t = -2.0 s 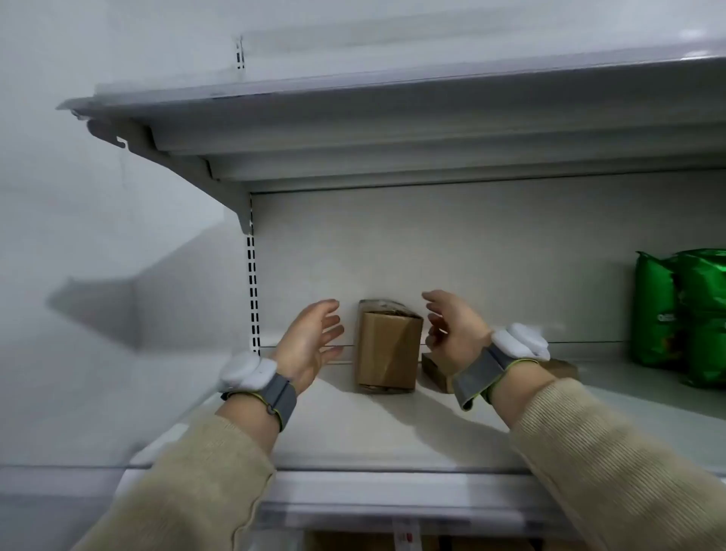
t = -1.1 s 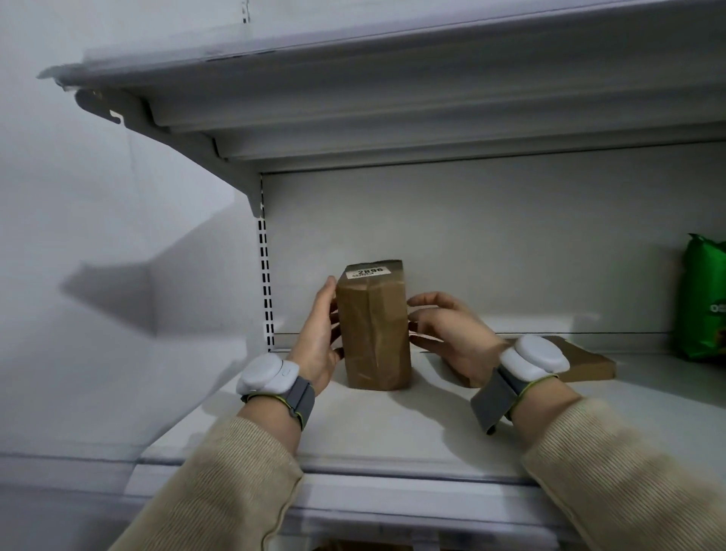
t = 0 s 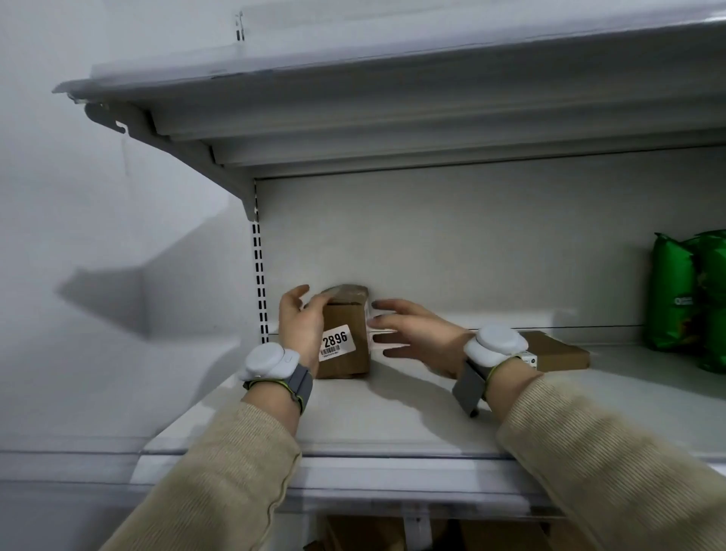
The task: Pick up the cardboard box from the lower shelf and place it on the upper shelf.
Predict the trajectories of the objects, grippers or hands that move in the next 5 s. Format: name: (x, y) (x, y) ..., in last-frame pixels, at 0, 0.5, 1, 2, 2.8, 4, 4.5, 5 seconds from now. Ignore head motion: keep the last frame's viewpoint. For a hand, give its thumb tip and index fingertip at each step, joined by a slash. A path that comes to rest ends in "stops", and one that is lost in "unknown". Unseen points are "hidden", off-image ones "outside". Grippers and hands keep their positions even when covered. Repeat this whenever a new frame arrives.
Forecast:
flat cardboard box labeled 5834: (544, 353) (544, 353) (525, 347) (501, 328) (490, 302) (439, 365) (435, 375) (435, 375)
left hand: (324, 290)/(309, 284) (475, 313)/(468, 309) (469, 338)/(469, 347) (485, 331)/(443, 320) (429, 279)/(444, 294) (400, 301)/(398, 307) (398, 349)/(400, 364) outside
right hand: (366, 323)/(368, 306) (500, 291)/(495, 291) (506, 329)/(538, 326) (522, 296)/(512, 312) (494, 283)/(500, 282) (457, 350)/(468, 359) (445, 357)/(440, 362) outside

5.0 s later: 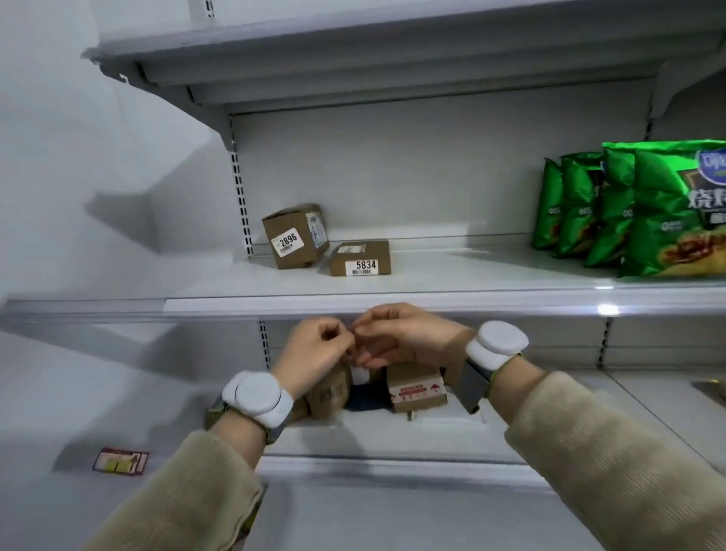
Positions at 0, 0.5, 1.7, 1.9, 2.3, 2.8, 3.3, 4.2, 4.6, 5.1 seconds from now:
flat cardboard box labeled 4562: (261, 398) (261, 398) (261, 398) (261, 398) (248, 399) (240, 389) (263, 405) (320, 452) (344, 397) (340, 259)
left hand: (350, 339)/(353, 351) (398, 414)/(399, 413) (365, 403)/(371, 399) (312, 403)/(317, 399) (239, 419)/(231, 405) (223, 412)/(184, 389) (241, 432)/(255, 414) (302, 468)/(296, 442) (324, 405)/(320, 378) (313, 265)/(296, 232)
right hand: (355, 333)/(346, 333) (424, 397)/(419, 398) (378, 395)/(375, 396) (322, 403)/(319, 403) (269, 418)/(269, 410) (256, 421)/(264, 399) (286, 383)/(285, 400) (337, 458)/(337, 428) (361, 403)/(359, 373) (371, 260)/(367, 235)

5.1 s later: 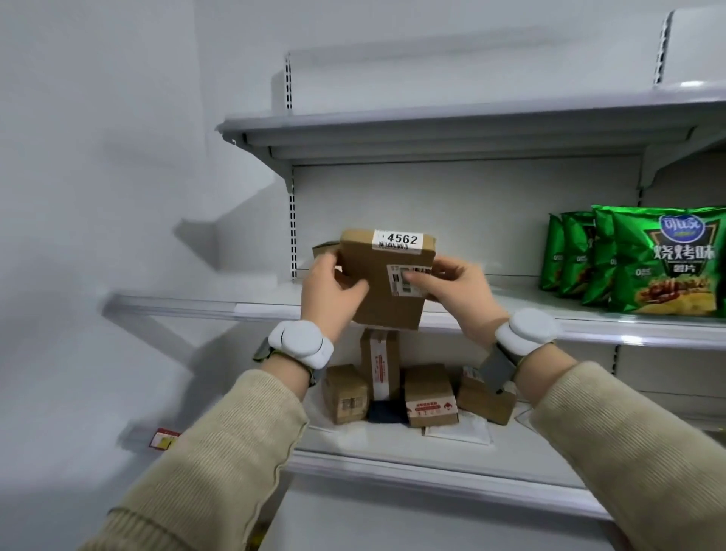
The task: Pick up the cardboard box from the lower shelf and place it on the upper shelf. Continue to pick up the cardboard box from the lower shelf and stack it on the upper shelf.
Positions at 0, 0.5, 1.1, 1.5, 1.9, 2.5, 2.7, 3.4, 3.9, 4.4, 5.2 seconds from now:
flat cardboard box labeled 4562: (386, 276) (397, 253) (387, 269) (384, 272) stops
small cardboard box labeled 7111: (345, 393) (345, 393) (345, 393) (345, 393) (345, 393) (345, 393) (345, 393) (345, 395) (346, 386) (368, 403) (402, 366)
left hand: (365, 279)/(355, 256) (384, 248)/(372, 244) (368, 272)/(362, 270) (360, 280)/(360, 274) (365, 285)/(366, 284) (356, 371)/(360, 364) (348, 383)/(352, 379) (335, 386)/(336, 395) (341, 404)/(328, 375) (374, 427)/(351, 381) (384, 335)/(385, 344)
right hand: (407, 278)/(406, 261) (417, 260)/(415, 243) (409, 269)/(411, 274) (406, 270)/(406, 264) (382, 268)/(376, 259) (364, 351)/(357, 342) (365, 371)/(358, 364) (360, 383)/(363, 386) (369, 377)/(365, 370) (385, 381)/(374, 381) (426, 355)/(419, 343)

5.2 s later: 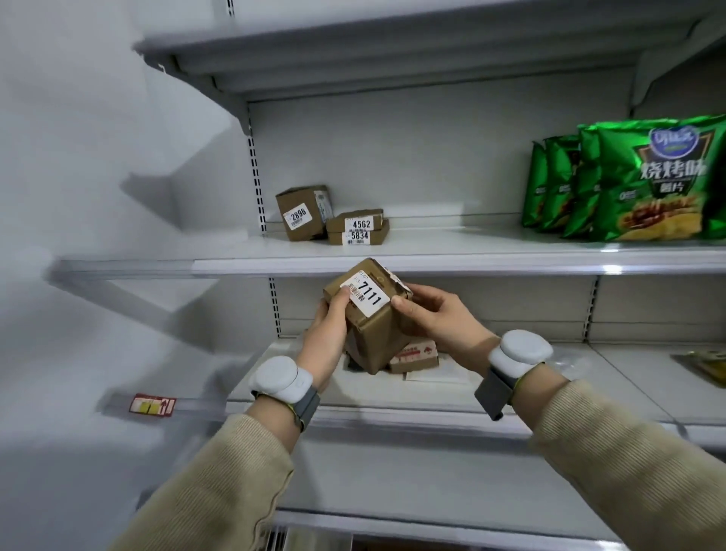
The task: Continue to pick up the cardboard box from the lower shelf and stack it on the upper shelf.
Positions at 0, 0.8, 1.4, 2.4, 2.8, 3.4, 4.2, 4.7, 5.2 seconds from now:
small cardboard box labeled 7111: (370, 312) (417, 187) (417, 224) (398, 218) stops
taped cardboard box labeled 7685: (413, 352) (413, 352) (413, 352) (413, 352) (413, 352) (413, 352) (408, 341) (409, 335) (406, 355)
left hand: (346, 281)/(352, 292) (405, 183)/(400, 180) (416, 225)/(405, 218) (397, 229)/(390, 213) (414, 247)/(420, 235) (416, 335)/(422, 329) (402, 338)/(391, 343) (411, 345)/(389, 341) (404, 377)/(392, 358)
right hand: (392, 299)/(388, 287) (419, 168)/(433, 133) (438, 215)/(442, 201) (411, 216)/(417, 207) (417, 244)/(413, 246) (427, 330)/(425, 333) (429, 332)/(429, 345) (430, 350)/(435, 345) (446, 364)/(437, 354)

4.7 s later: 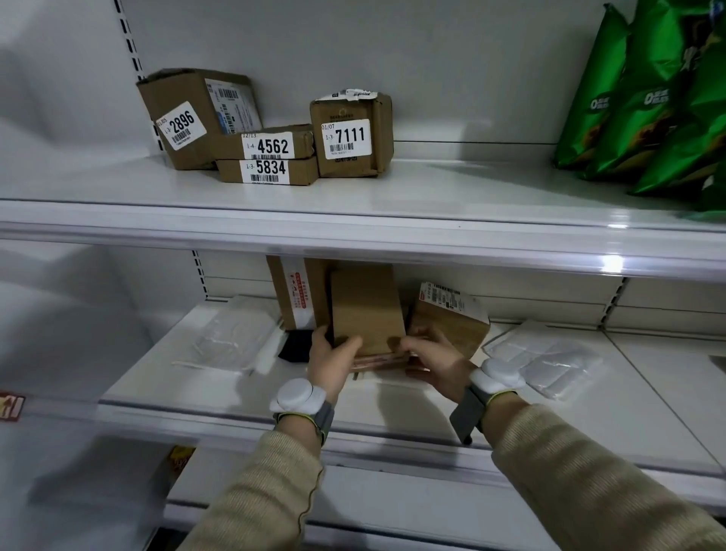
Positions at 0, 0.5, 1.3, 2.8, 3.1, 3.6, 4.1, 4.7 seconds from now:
taped cardboard box labeled 7685: (368, 316) (359, 350) (366, 377) (10, 58) outside outside (194, 55) (250, 81)
left hand: (364, 339)/(338, 325) (347, 390)/(335, 355) (375, 396)/(351, 346) (151, 315)/outside (175, 152)/outside (180, 37)/outside (197, 114)/(157, 74) (237, 123)/(213, 94)
right hand: (391, 346)/(402, 336) (410, 373)/(400, 355) (404, 394)/(391, 386) (115, 209)/(122, 173) (176, 94)/(156, 60) (207, 5)/outside (234, 103)/(240, 51) (280, 104)/(290, 77)

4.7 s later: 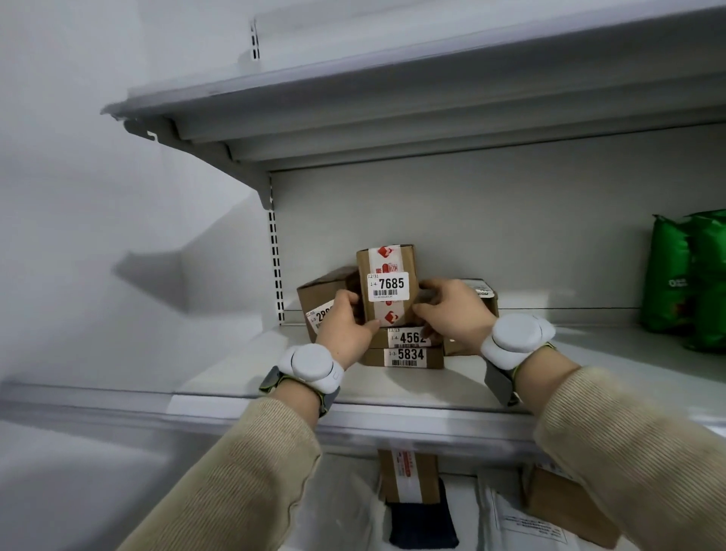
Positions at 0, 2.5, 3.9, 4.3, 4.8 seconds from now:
taped cardboard box labeled 6009: (410, 476) (413, 472) outside outside outside
left hand: (381, 319)/(359, 297) (403, 441)/(402, 423) outside outside outside
right hand: (418, 306)/(418, 282) (432, 439)/(427, 433) outside outside outside

